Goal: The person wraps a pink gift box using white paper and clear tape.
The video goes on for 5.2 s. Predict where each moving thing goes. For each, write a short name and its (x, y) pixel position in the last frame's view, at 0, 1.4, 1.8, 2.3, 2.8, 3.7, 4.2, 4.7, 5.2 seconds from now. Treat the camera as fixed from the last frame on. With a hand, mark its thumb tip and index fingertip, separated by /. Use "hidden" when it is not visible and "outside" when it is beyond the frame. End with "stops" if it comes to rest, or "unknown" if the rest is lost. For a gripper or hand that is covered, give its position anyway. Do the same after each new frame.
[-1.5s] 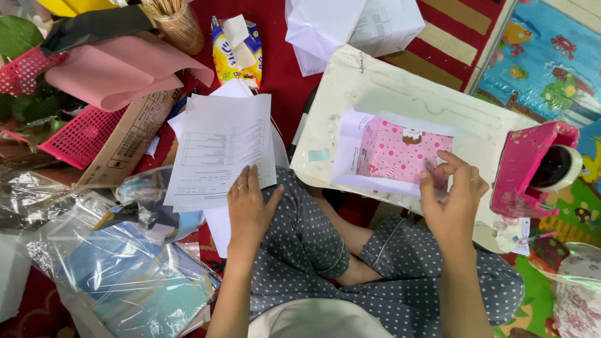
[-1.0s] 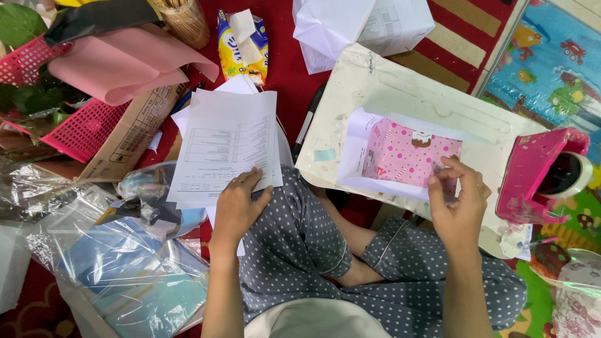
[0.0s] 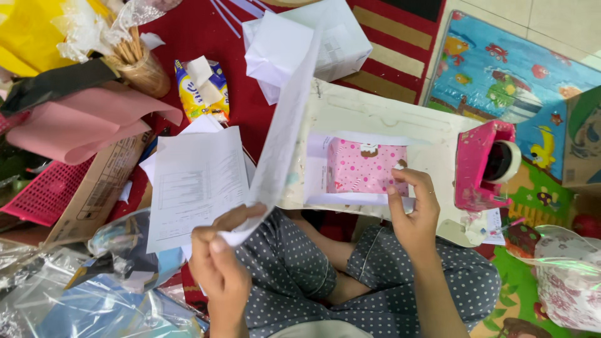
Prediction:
white paper sheet: (282, 141) (324, 201) (362, 188) (365, 213) (368, 202) (361, 188) (399, 174) (374, 177) (368, 177)
left hand: (220, 239)/(236, 242) (202, 193)/(212, 202) (245, 225)/(244, 241) (294, 255)/(297, 256) (307, 223)/(302, 239) (326, 202)/(317, 175) (287, 212)/(293, 203) (293, 207)/(297, 215) (288, 201)/(292, 210)
right hand: (392, 186)/(394, 172) (411, 231)/(407, 223) (444, 219)/(443, 203) (425, 216)/(431, 192) (430, 201)/(446, 185) (422, 213)/(424, 198) (438, 225)/(440, 218) (401, 227)/(399, 215) (396, 227)/(390, 218)

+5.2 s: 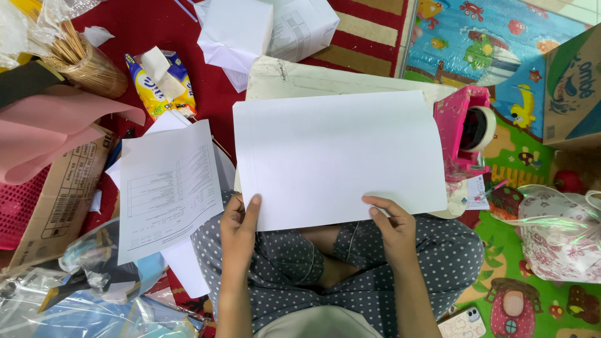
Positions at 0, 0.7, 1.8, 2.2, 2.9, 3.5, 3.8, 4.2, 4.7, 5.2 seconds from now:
white paper sheet: (338, 160) (335, 158) (334, 146) (335, 141) (334, 139) (336, 134) (337, 132) (337, 135) stops
left hand: (255, 194)/(262, 204) (247, 199)/(216, 179) (347, 187)/(353, 148) (346, 185)/(351, 149) (347, 175)/(356, 151) (345, 175)/(356, 151) (345, 179)/(363, 158) (347, 178)/(360, 160) (336, 177)/(358, 159) (335, 176)/(357, 160)
right hand: (371, 208)/(366, 200) (425, 201)/(446, 182) (421, 177)/(439, 162) (417, 178)/(439, 163) (380, 178)/(381, 167) (352, 173)/(350, 170) (358, 173)/(356, 165) (358, 180)/(356, 164) (371, 174)/(366, 162) (470, 179)/(477, 156)

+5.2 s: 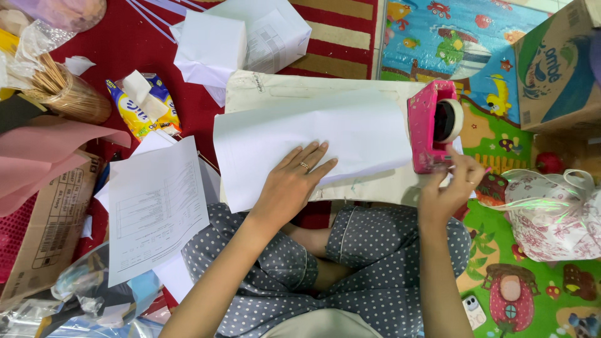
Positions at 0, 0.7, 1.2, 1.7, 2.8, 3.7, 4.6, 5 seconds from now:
left hand: (315, 179)/(334, 162) (315, 177)/(333, 159) (314, 179)/(334, 161) (310, 182)/(332, 161) (306, 185)/(332, 160) (307, 184)/(332, 161) (329, 169)/(309, 115) (327, 182)/(305, 111)
right hand: (445, 169)/(448, 147) (458, 161)/(460, 167) (454, 165)/(457, 174) (433, 174)/(432, 173) (325, 187)/(325, 185) (348, 178)/(356, 197) (321, 190)/(312, 112) (332, 188)/(312, 107)

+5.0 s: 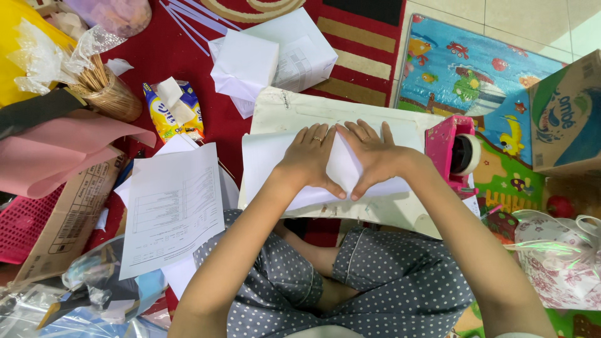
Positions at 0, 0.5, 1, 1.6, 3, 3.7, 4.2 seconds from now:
left hand: (347, 199)/(332, 130) (340, 197)/(334, 132) (347, 204)/(346, 168) (349, 188)/(342, 158) (263, 204)/(254, 192) (290, 196)/(296, 186) (338, 199)/(343, 174)
right hand: (352, 205)/(338, 127) (352, 197)/(336, 128) (347, 201)/(353, 177) (353, 186)/(347, 166) (345, 178)/(339, 153) stops

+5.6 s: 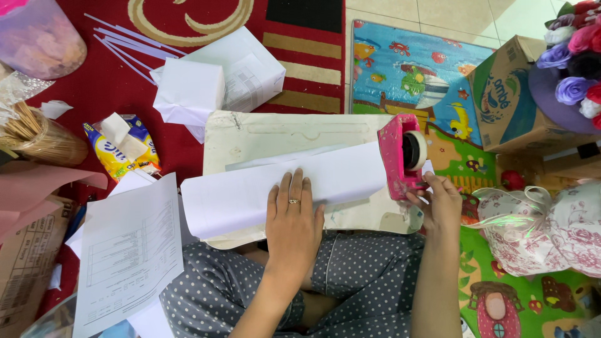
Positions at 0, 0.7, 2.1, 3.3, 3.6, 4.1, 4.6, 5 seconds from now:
white paper sheet: (286, 188) (284, 189) (287, 190) (288, 195) (293, 208) (292, 258) (269, 205) (268, 202)
pink gift box partly wrapped in white paper: hidden hidden hidden (287, 177) (294, 187) (304, 216) (296, 182) (294, 176)
left hand: (322, 204)/(307, 180) (319, 205)/(307, 182) (317, 210)/(305, 180) (318, 214)/(306, 189) (320, 230)/(312, 201) (333, 286)/(328, 257) (310, 252)/(301, 224) (297, 233)/(305, 210)
right hand: (428, 176)/(427, 181) (424, 194)/(426, 204) (296, 161)/(303, 171) (364, 217)/(368, 212) (351, 230)/(353, 217) (369, 210)/(374, 196) (343, 218)/(349, 228) (336, 226)/(335, 225)

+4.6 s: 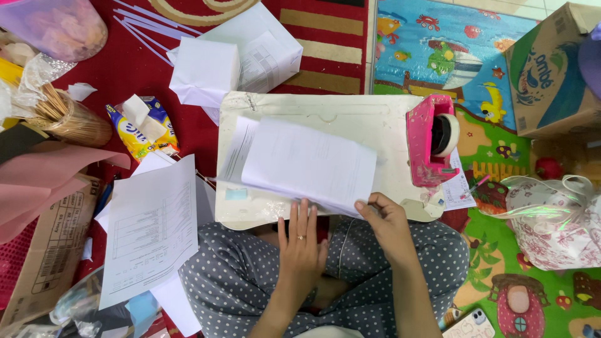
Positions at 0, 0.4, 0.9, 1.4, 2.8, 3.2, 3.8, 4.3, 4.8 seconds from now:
white paper sheet: (282, 188) (281, 184) (281, 186) (281, 185) (322, 207) (322, 215) stops
pink gift box partly wrapped in white paper: (310, 164) (308, 158) (309, 157) (310, 155) (291, 151) stops
left hand: (323, 236)/(314, 208) (310, 217)/(318, 193) (331, 203)/(347, 188) (333, 201)/(347, 187) (313, 190)/(313, 169) (327, 179)/(317, 161) (335, 177)/(329, 139) (331, 179)/(328, 138) (330, 181)/(327, 139)
right hand: (358, 203)/(364, 213) (350, 210)/(349, 210) (354, 219)/(362, 202) (337, 211)/(338, 201) (291, 234)/(286, 214) (340, 186)/(346, 173) (347, 177)/(341, 169) (336, 170)/(337, 162) (338, 168)/(339, 169)

